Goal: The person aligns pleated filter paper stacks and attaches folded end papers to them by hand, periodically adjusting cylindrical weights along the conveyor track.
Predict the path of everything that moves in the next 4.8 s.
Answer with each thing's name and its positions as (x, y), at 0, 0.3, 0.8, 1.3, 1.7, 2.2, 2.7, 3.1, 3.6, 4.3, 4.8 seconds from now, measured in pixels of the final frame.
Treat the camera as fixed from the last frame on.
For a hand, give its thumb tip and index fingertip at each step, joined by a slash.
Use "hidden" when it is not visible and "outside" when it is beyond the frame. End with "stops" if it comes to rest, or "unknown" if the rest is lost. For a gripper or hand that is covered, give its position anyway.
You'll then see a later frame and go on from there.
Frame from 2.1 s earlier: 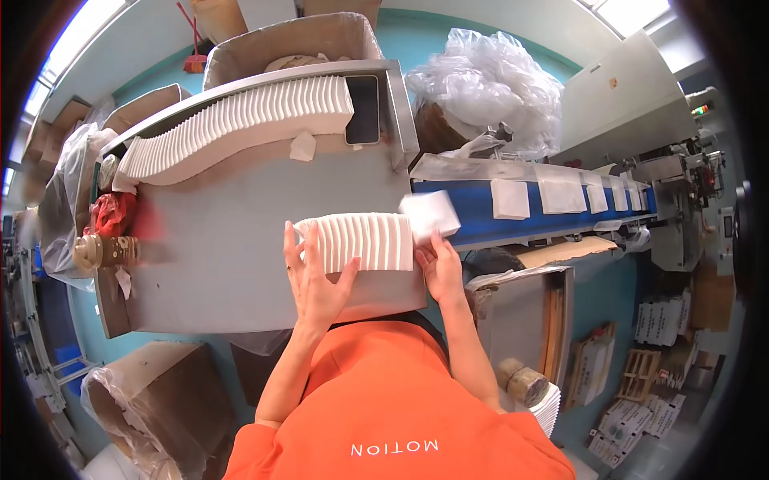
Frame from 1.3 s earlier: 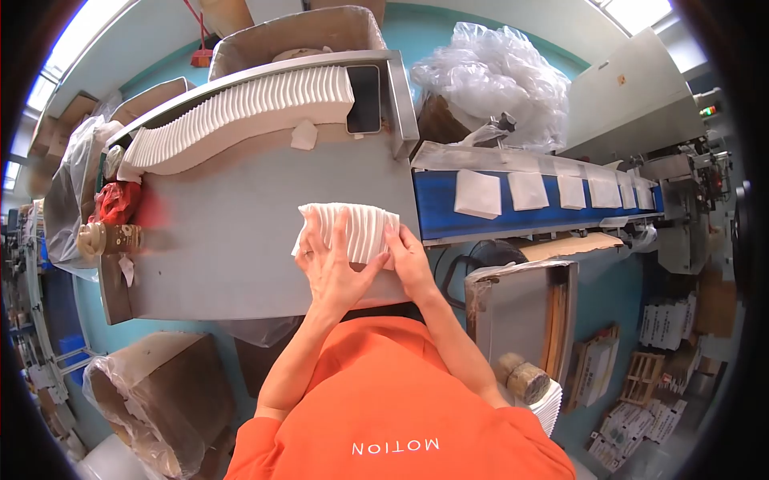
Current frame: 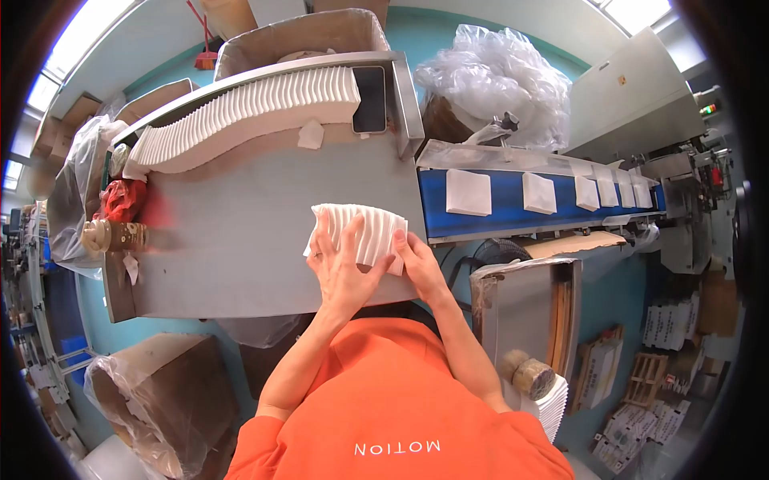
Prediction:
short stack of folded white papers: (359, 236) (360, 236) (357, 231) (355, 227) (385, 231) (372, 230) stops
folded white paper: hidden hidden hidden hidden hidden hidden (416, 239) (490, 188) (490, 188) (490, 188) hidden
folded white paper: hidden hidden hidden hidden hidden hidden hidden hidden hidden (398, 230) (481, 188)
left hand: (384, 258)/(359, 217) (382, 258)/(358, 217) (331, 224)/(305, 212) (375, 242)/(329, 193) (362, 226)/(323, 202) (381, 243)/(323, 205) (377, 238)/(326, 199) (391, 244)/(339, 196) (393, 248)/(351, 199) (382, 243)/(330, 198) (387, 246)/(338, 202)
right hand: (396, 232)/(387, 234) (398, 239)/(385, 239) (406, 236)/(412, 241) (393, 234)/(384, 231) (417, 216)/(407, 219) (405, 221)/(391, 224) (416, 236)/(403, 234) (401, 223)/(394, 223) (399, 225)/(393, 226) (397, 233)/(389, 234) (395, 225)/(381, 231)

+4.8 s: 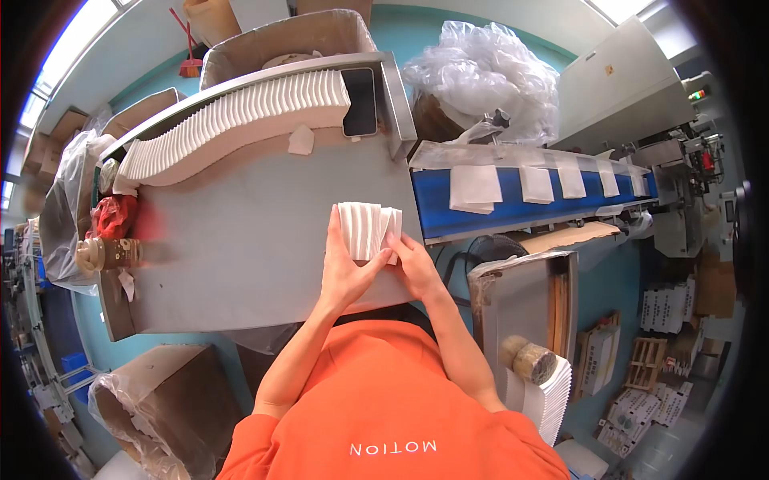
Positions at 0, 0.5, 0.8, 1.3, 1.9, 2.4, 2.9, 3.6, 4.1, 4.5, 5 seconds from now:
short stack of folded white papers: (367, 230) (370, 227) (370, 223) (378, 228) (396, 235) (378, 231) (374, 225) (387, 219) (391, 217) (384, 191) (465, 205)
folded white paper: hidden (406, 233) (580, 189) (580, 189) (580, 189) (580, 189) hidden hidden hidden hidden hidden
folded white paper: hidden hidden hidden hidden hidden hidden (410, 230) (511, 182) (511, 182) (511, 182) hidden
folded white paper: hidden hidden hidden hidden hidden hidden hidden hidden (410, 219) (440, 203) (523, 206)
left hand: (386, 251)/(334, 209) (388, 247)/(338, 208) (380, 240)/(347, 207) (382, 245)/(351, 214) (405, 246)/(369, 221) (393, 247)/(358, 217) (388, 241)/(357, 206) (390, 234)/(374, 209) (407, 236)/(385, 199) (386, 205)/(384, 185) (466, 221)/(470, 198)
right hand: (392, 229)/(378, 235) (399, 240)/(390, 240) (492, 205)/(484, 204) (590, 172)/(600, 179) (429, 231)/(426, 227) (393, 219)/(387, 222) (408, 228)/(404, 223) (390, 217)/(390, 220) (407, 223)/(407, 218) (446, 215)/(445, 208) (486, 387)/(481, 375)

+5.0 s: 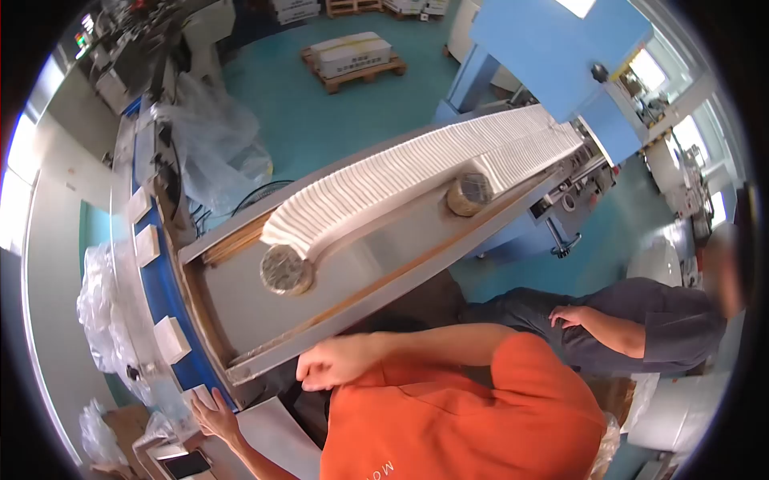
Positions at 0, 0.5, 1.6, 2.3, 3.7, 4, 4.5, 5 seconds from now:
tape-wrapped cylindrical weight: (286, 270) (281, 270) (253, 282) stops
left hand: (208, 393)/(193, 394) (311, 265)/(261, 248) (357, 207)/(349, 186) (389, 167)/(369, 158) (372, 176)/(360, 164) (374, 177)/(361, 165) (371, 167)/(362, 154) (371, 159)/(354, 152)
right hand: (309, 387)/(306, 380) (490, 125)/(492, 119) (395, 169)/(396, 161) (394, 171)/(393, 162) (395, 174)/(396, 168) (383, 183)/(391, 171) (384, 156)/(395, 145) (372, 137)/(371, 116)

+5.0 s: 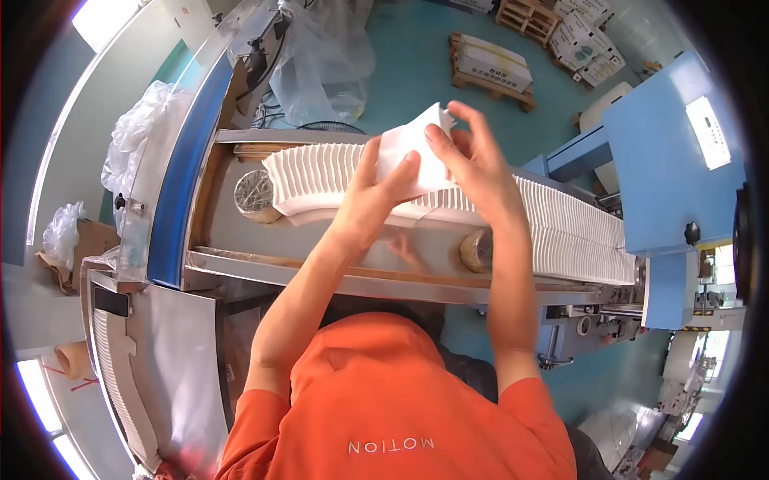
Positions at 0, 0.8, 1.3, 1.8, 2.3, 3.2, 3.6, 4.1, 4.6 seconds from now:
long stack of folded white papers: (342, 176) (342, 176) (342, 176) (342, 176) (342, 176) (342, 176) (342, 176) (342, 176) (413, 182)
tape-wrapped cylindrical weight: (257, 196) (257, 196) (257, 196) (257, 196) (257, 196) (257, 196) (257, 196) (259, 197) (257, 230)
folded white paper: (415, 154) (373, 171) (285, 147) (221, 148) (146, 256) (121, 213) (121, 213) hidden hidden
folded white paper: hidden hidden (299, 167) (193, 222) (181, 113) (181, 113) (181, 113) hidden hidden
left hand: (414, 155)/(409, 139) (355, 173)/(356, 161) (241, 199)/(256, 185) (155, 255)/(164, 243) (134, 277)/(142, 269) (139, 244)/(139, 233) (204, 204)/(200, 189) (259, 187)/(254, 176) (273, 216)/(275, 189)
right hand: (427, 134)/(448, 116) (392, 148)/(395, 129) (279, 119)/(280, 110) (234, 153)/(225, 149) (142, 256)/(148, 227) unknown

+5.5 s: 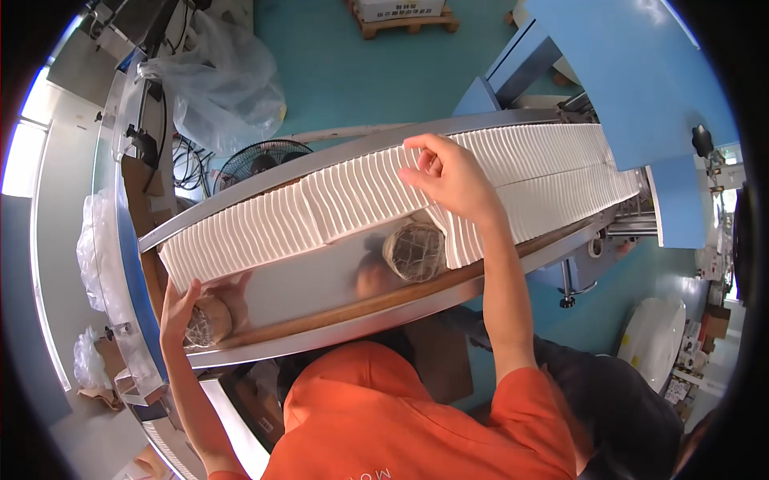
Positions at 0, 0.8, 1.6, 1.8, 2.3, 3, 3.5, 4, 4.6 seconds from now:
long stack of folded white papers: (300, 216) (302, 213) (295, 215) (295, 211) (245, 234) (254, 388) (219, 434) (230, 448) (229, 447)
left hand: (197, 280)/(187, 262) (189, 275)/(187, 263) (185, 278)/(186, 265) (176, 275)/(183, 262) (153, 268)/(160, 261) (167, 395)/(153, 387) outside outside outside
right hand: (411, 171)/(412, 149) (390, 160)/(393, 145) (408, 159)/(412, 142) (412, 159)/(412, 145) (307, 203)/(327, 192) (294, 377)/(306, 330) (185, 450)/(134, 411) (177, 421)/(182, 409) (177, 419)/(182, 409)

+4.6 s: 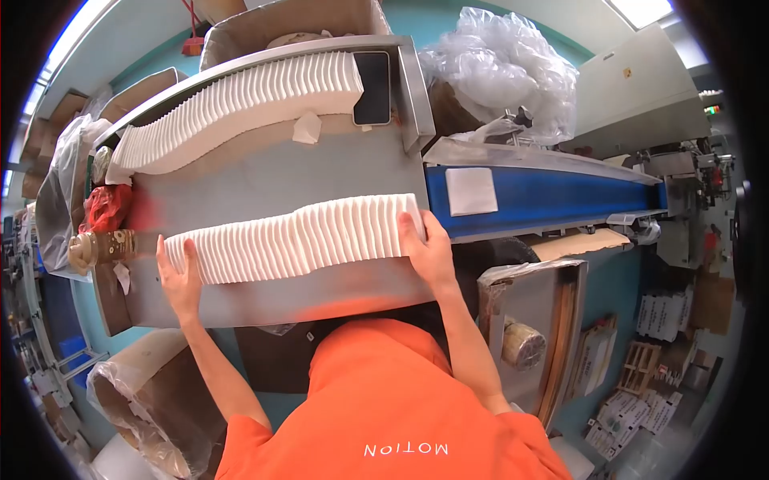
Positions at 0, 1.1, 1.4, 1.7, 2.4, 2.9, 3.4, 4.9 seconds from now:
long stack of folded white papers: (294, 240) (314, 232) (310, 235) (318, 230) (322, 230) (325, 230) (324, 229) (330, 225)
folded white paper: hidden hidden (449, 195) (493, 184) (493, 184) hidden hidden hidden
folded white paper: hidden hidden hidden hidden (448, 206) (493, 190) (493, 190) hidden
folded white paper: hidden hidden hidden hidden hidden (445, 214) (518, 182) hidden
left hand: (188, 243)/(160, 237) (210, 233)/(178, 225) stops
right hand: (405, 216)/(406, 217) (410, 214)/(406, 211) (446, 215)/(437, 216) (428, 218)/(417, 216) (452, 218)/(443, 214) (442, 225)/(435, 219) (451, 221)/(442, 215) (425, 229)/(412, 229)

